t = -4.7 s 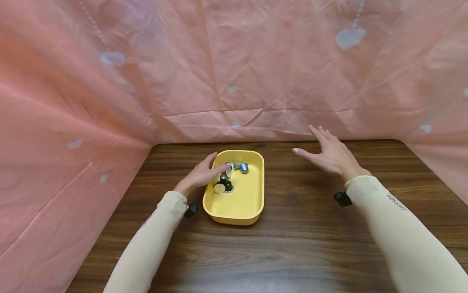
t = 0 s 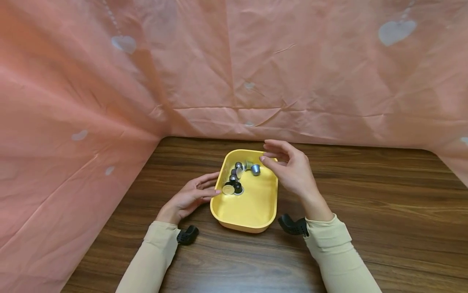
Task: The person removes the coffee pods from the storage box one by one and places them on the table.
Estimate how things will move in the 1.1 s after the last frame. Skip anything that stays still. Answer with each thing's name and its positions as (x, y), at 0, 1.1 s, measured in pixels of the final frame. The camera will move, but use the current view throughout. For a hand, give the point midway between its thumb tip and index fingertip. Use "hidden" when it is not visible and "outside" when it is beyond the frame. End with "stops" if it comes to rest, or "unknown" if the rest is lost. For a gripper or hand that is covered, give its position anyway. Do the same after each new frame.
right hand: (267, 151) (247, 153)

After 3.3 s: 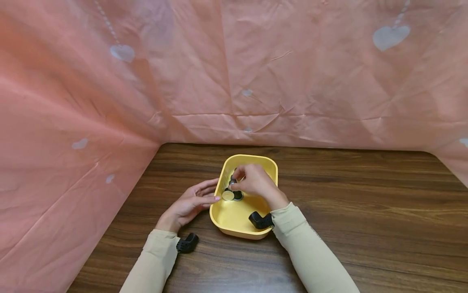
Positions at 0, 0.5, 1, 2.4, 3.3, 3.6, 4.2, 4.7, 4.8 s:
black coffee pod with smooth foil lid: (238, 195) (237, 196) (236, 193) (239, 194) (238, 193) (239, 193) (238, 191) (238, 182) (240, 179)
right hand: (236, 185) (237, 191) (239, 195) (239, 184) (239, 196) (242, 196) (242, 194) (244, 184) (245, 181)

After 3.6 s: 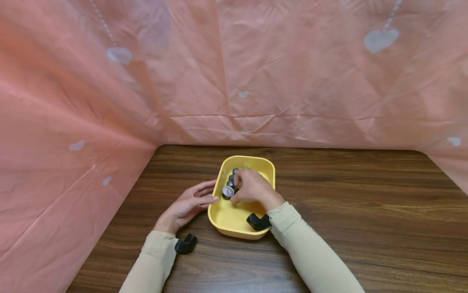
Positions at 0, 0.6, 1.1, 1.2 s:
black coffee pod with smooth foil lid: (236, 193) (236, 191) (236, 182) (238, 178)
right hand: (239, 195) (240, 194) (242, 183) (243, 181)

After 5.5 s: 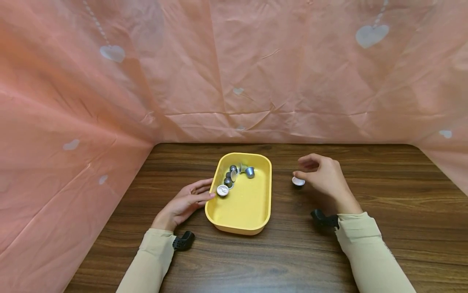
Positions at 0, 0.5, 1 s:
right hand: (300, 168) (299, 162) (287, 160)

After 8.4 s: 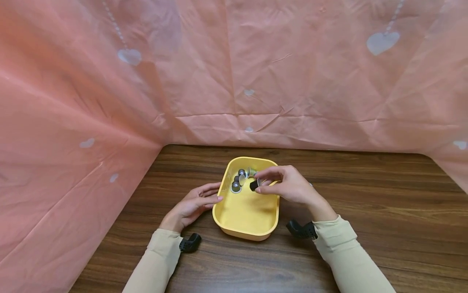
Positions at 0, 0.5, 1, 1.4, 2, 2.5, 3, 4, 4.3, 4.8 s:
black coffee pod with crinkled foil lid: (255, 186) (283, 180) (311, 181) (340, 183) (331, 186) (329, 188) (328, 188) (328, 188) (328, 188) hidden
right hand: (260, 185) (288, 179) (317, 180) (344, 182) (331, 184) (330, 187) (332, 185) (333, 179) (328, 177) (292, 165)

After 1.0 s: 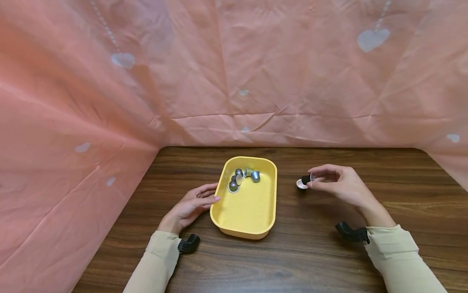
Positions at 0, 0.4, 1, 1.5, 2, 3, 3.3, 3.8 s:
black coffee pod with crinkled foil lid: (307, 179) (336, 180) (327, 183) (325, 185) (324, 185) (323, 185) (323, 185) hidden
right hand: (313, 178) (339, 179) (327, 182) (326, 185) (328, 183) (328, 176) (323, 174) (287, 164)

